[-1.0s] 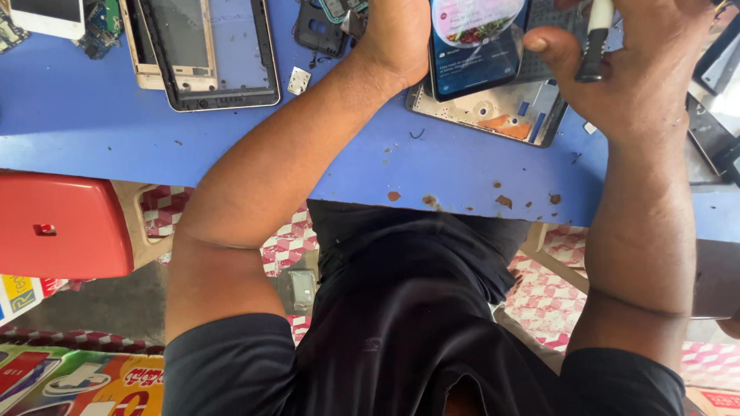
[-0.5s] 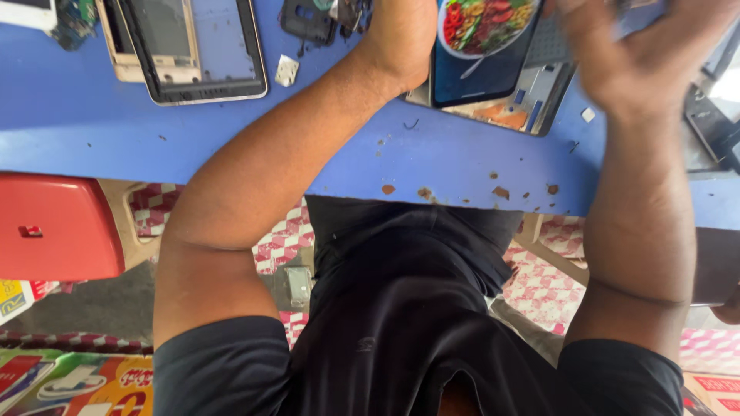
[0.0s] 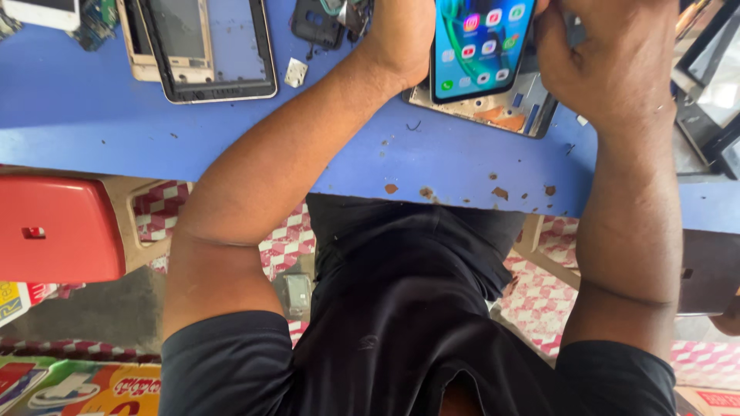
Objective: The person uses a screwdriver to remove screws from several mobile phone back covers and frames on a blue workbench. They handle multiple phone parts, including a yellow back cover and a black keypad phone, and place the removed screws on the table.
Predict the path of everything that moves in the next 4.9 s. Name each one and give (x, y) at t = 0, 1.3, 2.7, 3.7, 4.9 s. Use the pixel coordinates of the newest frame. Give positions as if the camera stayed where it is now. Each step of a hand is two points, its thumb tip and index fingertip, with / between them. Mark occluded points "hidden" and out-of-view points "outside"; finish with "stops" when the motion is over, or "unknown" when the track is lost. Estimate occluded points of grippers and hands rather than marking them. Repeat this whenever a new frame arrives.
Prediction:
light green smartphone: (480, 42) (582, 21) (450, 26) (484, 65) outside
left hand: outside outside outside (466, 107)/outside outside
right hand: (562, 25)/(566, 6) outside outside (551, 4)/outside (491, 46)/outside

